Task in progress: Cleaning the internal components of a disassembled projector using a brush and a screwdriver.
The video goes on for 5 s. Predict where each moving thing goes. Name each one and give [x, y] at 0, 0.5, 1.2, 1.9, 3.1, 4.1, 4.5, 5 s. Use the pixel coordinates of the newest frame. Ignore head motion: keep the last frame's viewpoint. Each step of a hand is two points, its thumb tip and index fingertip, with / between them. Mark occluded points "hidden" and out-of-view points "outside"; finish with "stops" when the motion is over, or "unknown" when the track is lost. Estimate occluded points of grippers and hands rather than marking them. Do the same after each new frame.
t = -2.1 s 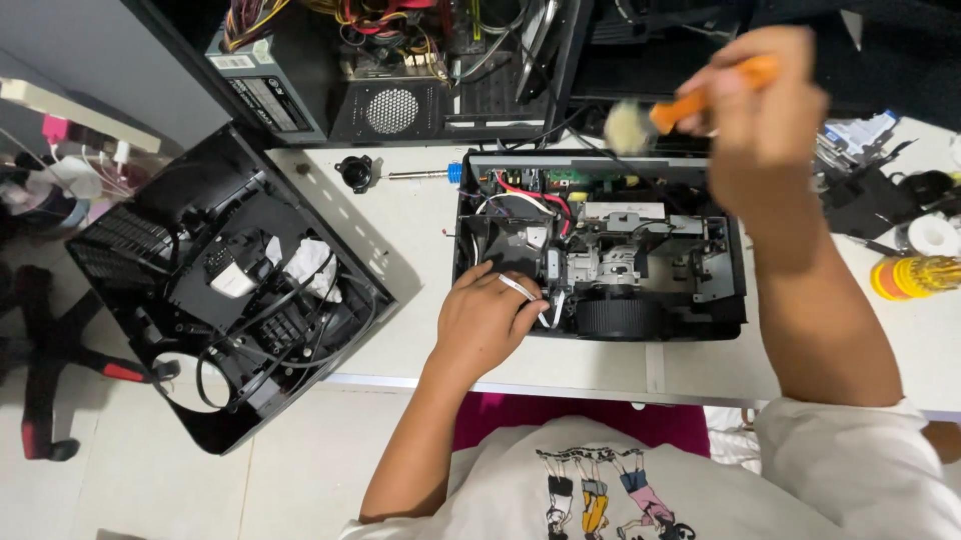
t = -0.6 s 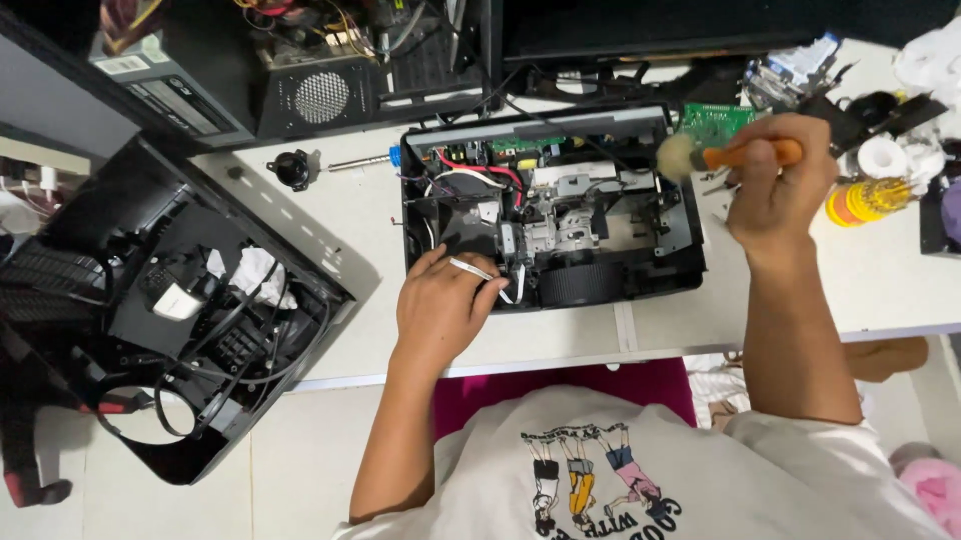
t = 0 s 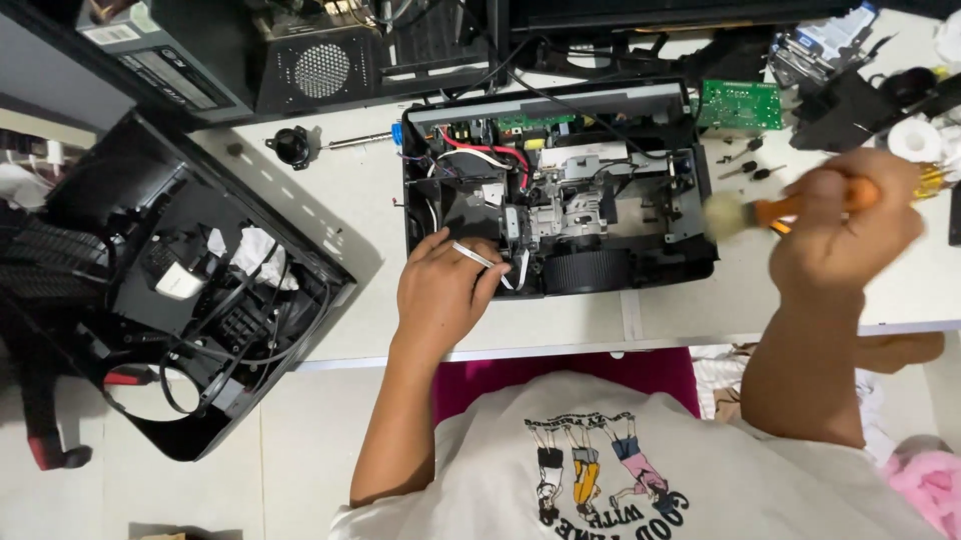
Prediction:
orange-handled brush: [781, 208] [673, 234] [566, 234] [574, 197] [577, 227] [676, 216] [680, 243] [703, 223]
right hand: [836, 170]/[818, 171] [728, 236]/[684, 218] [556, 229]/[571, 220] [598, 244]/[590, 227] [593, 235]/[598, 230] [713, 212]/[700, 205] [677, 228]/[681, 229] [725, 219]/[706, 213]

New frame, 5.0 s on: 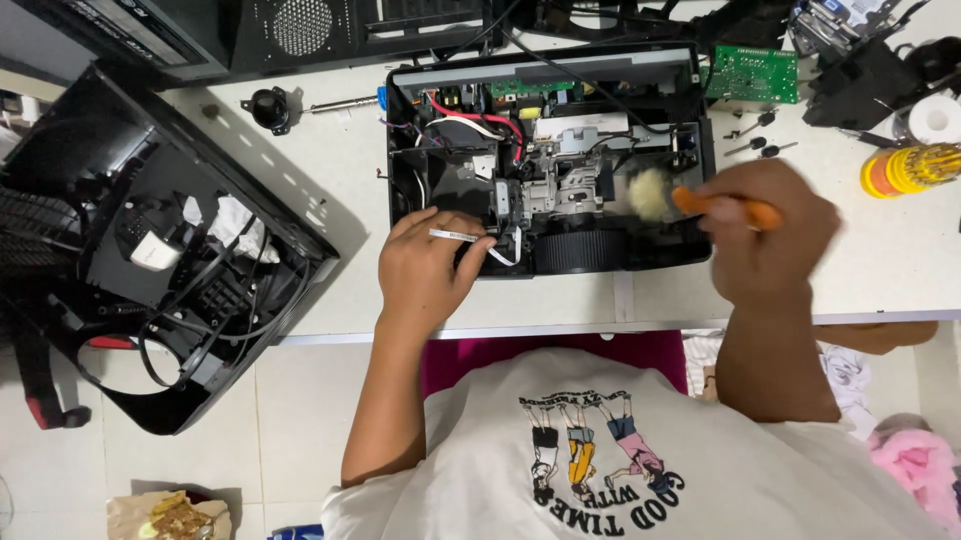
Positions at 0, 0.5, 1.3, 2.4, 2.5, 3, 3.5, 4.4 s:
orange-handled brush: [700, 202] [636, 208] [747, 351] [635, 186] [629, 189] [651, 196] [674, 202] [721, 243]
right hand: [723, 200]/[704, 192] [629, 205]/[633, 201] [813, 497]/[838, 455] [617, 163]/[648, 184] [614, 173]/[642, 191] [646, 164]/[660, 178] [710, 178]/[698, 181] [714, 213]/[736, 231]

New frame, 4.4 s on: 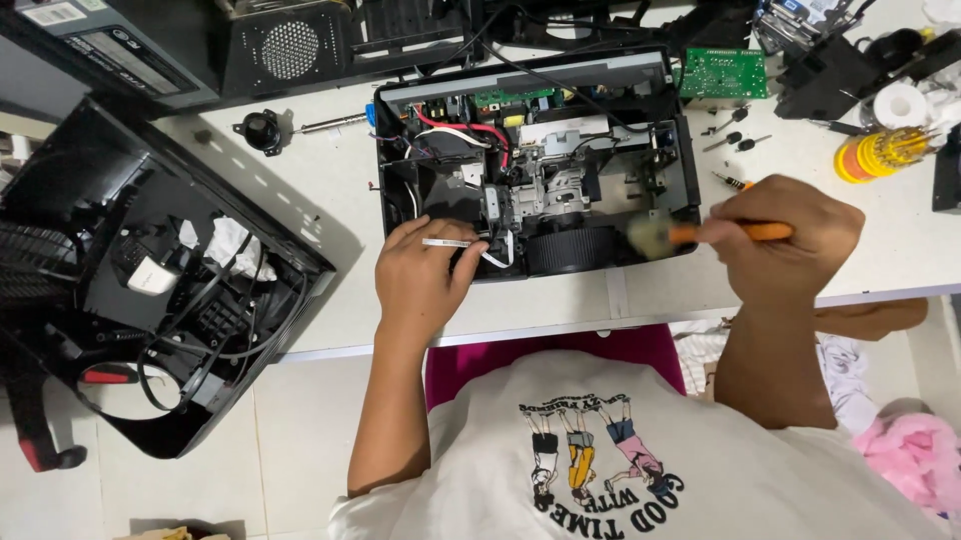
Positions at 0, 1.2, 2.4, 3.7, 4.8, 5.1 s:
orange-handled brush: [703, 233] [684, 220] [635, 212] [676, 201] [685, 209] [689, 212]
white ribbon cable: [449, 243] [448, 242] [449, 244] [551, 298] [543, 310] [538, 312]
left hand: [482, 239]/[471, 242] [484, 238]/[473, 241] [481, 240]/[468, 243] [579, 248]/[584, 242] [599, 330]/[605, 238] [599, 316]/[578, 253]
right hand: [694, 204]/[716, 221] [708, 172]/[702, 206] [657, 193]/[655, 203] [722, 223]/[719, 206] [742, 231]/[736, 220] [753, 238]/[742, 223]

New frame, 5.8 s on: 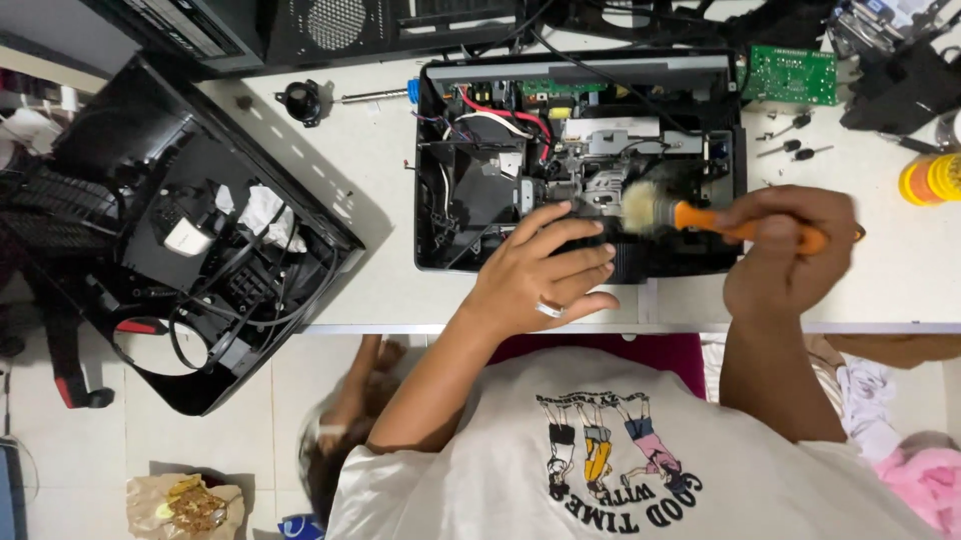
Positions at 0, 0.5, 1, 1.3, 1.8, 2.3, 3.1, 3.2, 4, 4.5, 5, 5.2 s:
orange-handled brush: [712, 220] [690, 213] [708, 220] [701, 225] [693, 211] [607, 229] [595, 216] [601, 227] [589, 239] [605, 192] [586, 187] [583, 196]
white ribbon cable: [550, 309] [559, 304] [563, 301] [563, 301] [547, 299] [495, 221] [482, 208] stops
left hand: [625, 301]/[608, 273] [623, 294]/[610, 271] [621, 293]/[614, 270] [620, 292]/[618, 267] [615, 294]/[606, 276] [527, 224]/[556, 206] [513, 209]/[538, 178] [512, 209]/[539, 177] [520, 210]/[544, 179] [525, 210]/[546, 179] stops
right hand: [784, 221]/[770, 197] [698, 188]/[698, 187] [734, 189]/[727, 200] [724, 195]/[709, 201] [740, 227]/[714, 216] [624, 217]/[620, 229] [607, 210]/[604, 221] [624, 216]/[612, 228] [582, 262]/[593, 266] [600, 247]/[595, 240] [567, 239]/[579, 236] [564, 252]/[576, 249]

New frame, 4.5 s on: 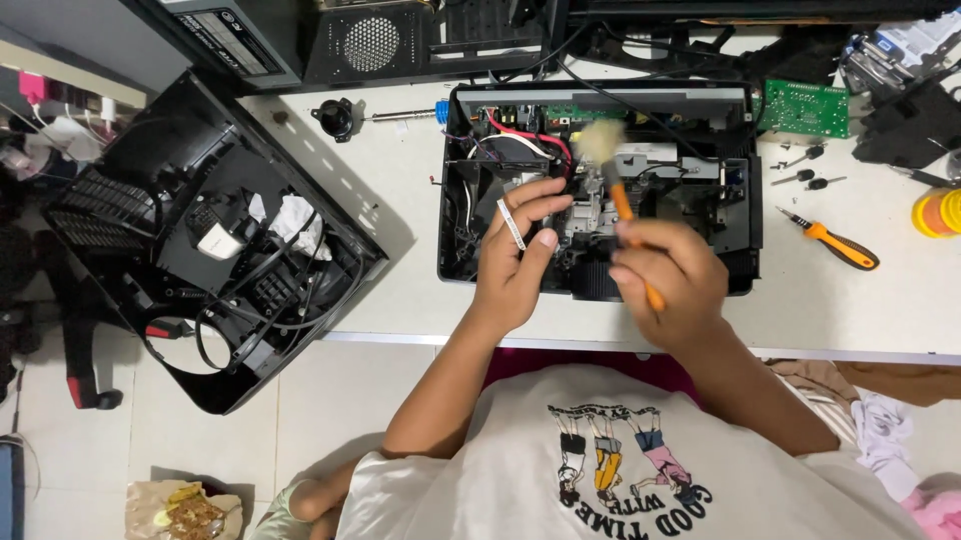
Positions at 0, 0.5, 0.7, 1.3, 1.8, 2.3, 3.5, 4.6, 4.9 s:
orange-handled brush: [625, 213] [607, 208] [604, 216] [608, 219] [601, 224] [599, 235] [610, 236] [690, 239] [686, 233]
right hand: [619, 265]/[614, 259] [587, 257]/[598, 254] [583, 269]/[594, 267] [573, 284]/[590, 275] [553, 282]/[583, 273] [546, 301]/[582, 280] [583, 284]/[602, 265] [676, 234]/[686, 246] [661, 239]/[662, 234]

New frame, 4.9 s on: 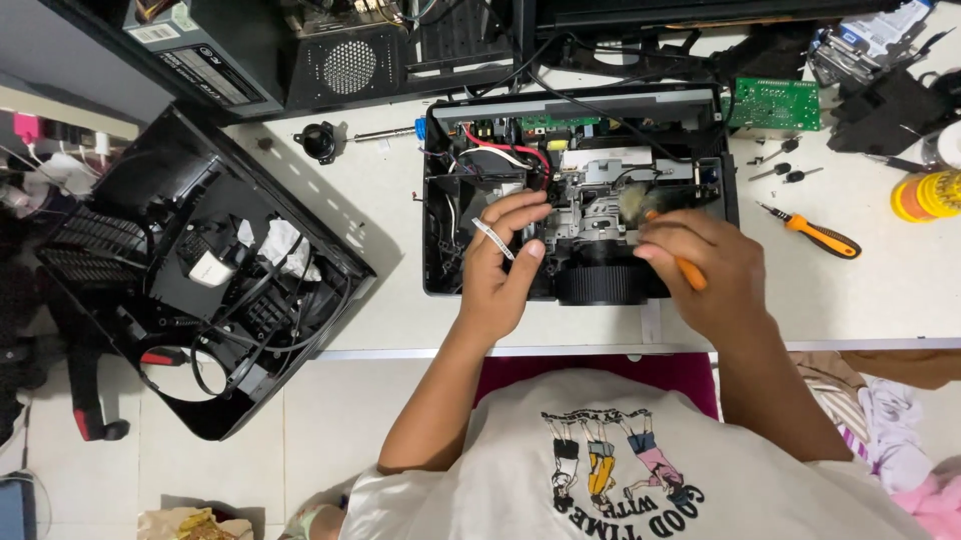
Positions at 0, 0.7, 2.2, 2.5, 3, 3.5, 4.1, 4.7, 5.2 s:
orange-handled brush: [661, 234] [666, 247] [720, 258] [846, 191] [746, 169] [735, 161] [761, 160] stops
white ribbon cable: [494, 239] [495, 237] [500, 237] [504, 236] [569, 219] stops
black power cord: [596, 111] [596, 111] [596, 111] [596, 111] [596, 111] [596, 111] [645, 116] [564, 57] [447, 62]
left hand: [537, 239]/[549, 209] [538, 238]/[550, 208] [541, 240]/[554, 214] [543, 238]/[556, 213] [550, 233]/[561, 204] [572, 237]/[581, 206] [642, 134]/[658, 137] [533, 73]/[547, 76] [417, 85]/[425, 90]
right hand: [637, 241]/[638, 237] [651, 285]/[648, 273] [737, 257]/[749, 224] [878, 247]/[842, 229] [713, 215]/[699, 206] [701, 208]/[686, 204] [717, 202]/[696, 201] [716, 209]/[693, 199] [716, 216]/[692, 207]

